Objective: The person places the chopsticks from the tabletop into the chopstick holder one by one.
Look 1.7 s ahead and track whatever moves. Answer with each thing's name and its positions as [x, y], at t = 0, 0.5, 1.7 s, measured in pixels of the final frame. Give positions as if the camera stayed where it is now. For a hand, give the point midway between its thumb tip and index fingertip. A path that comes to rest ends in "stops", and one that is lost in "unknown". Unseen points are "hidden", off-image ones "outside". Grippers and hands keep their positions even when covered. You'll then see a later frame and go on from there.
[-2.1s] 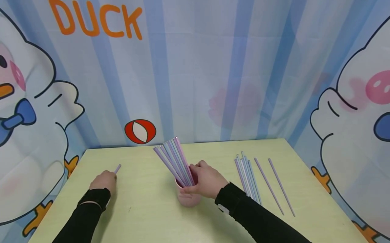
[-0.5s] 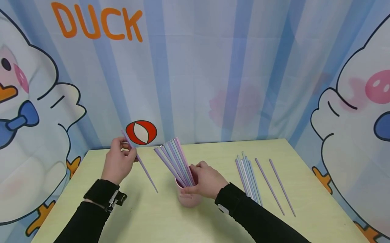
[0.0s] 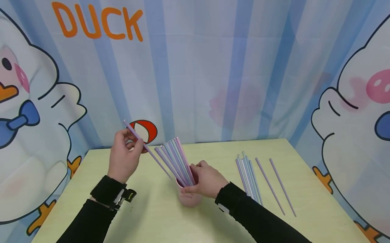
purple straw: [149, 151] [157, 152] [171, 167]
left hand: [142, 134] [150, 136] [159, 155]

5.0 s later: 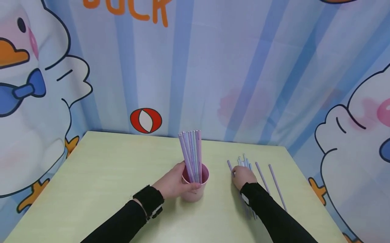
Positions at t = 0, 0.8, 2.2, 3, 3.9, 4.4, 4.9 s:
purple straw: [232, 171] [234, 165] [206, 143] [203, 156] stops
right hand: [230, 171] [227, 148] [205, 131] [203, 146] [239, 167] [239, 171] [237, 172]

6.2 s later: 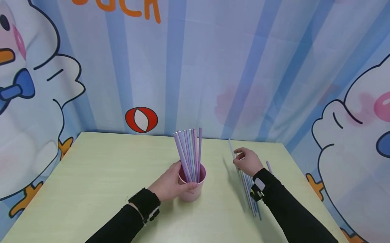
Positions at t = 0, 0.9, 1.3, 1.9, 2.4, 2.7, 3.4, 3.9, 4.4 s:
pale green straw: [236, 169] [221, 135] [211, 135] [205, 145] [203, 151] [202, 155] stops
pale green straw: hidden hidden hidden hidden [244, 174] [244, 174] [244, 174] [244, 174] [246, 184]
right hand: [231, 153] [220, 119] [212, 121] [205, 132] [203, 140] [203, 143] [231, 155] [238, 168] [236, 169]

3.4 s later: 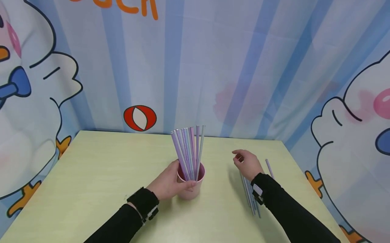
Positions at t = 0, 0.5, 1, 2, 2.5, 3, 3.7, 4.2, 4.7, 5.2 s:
pale green straw: [241, 173] [241, 173] [244, 183] [230, 171] [233, 172] [229, 148] [218, 133] [209, 140] [205, 147] [204, 150]
right hand: [230, 154] [237, 166] [235, 168] [229, 168] [229, 155] [227, 135] [218, 121] [210, 129] [206, 136] [204, 143]

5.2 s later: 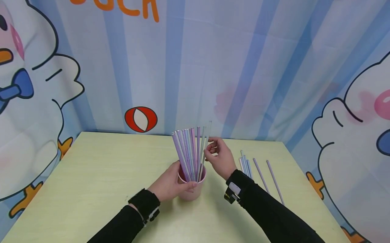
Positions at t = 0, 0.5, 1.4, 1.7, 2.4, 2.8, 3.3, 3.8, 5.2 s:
pale pink straw: [243, 169] [243, 169] [243, 169] [246, 185] [241, 185] [233, 172] [237, 176] [236, 165] [217, 145]
right hand: [205, 144] [210, 145] [238, 166] [238, 169] [233, 170] [229, 169] [231, 160] [232, 145] [221, 131]

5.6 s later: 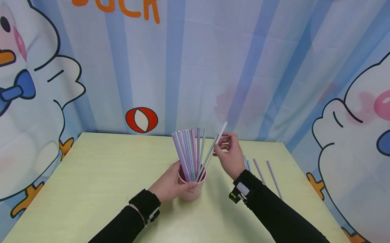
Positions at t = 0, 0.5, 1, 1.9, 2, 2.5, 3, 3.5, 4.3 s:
pale pink straw: [213, 151] [207, 159] stops
light blue straw: hidden [247, 180] [247, 180] [247, 180] [247, 180] [248, 186] [243, 184] [232, 172] [240, 172]
right hand: [216, 139] [210, 145] [219, 152] [240, 167] [240, 167] [239, 169] [234, 170] [230, 170] [235, 151]

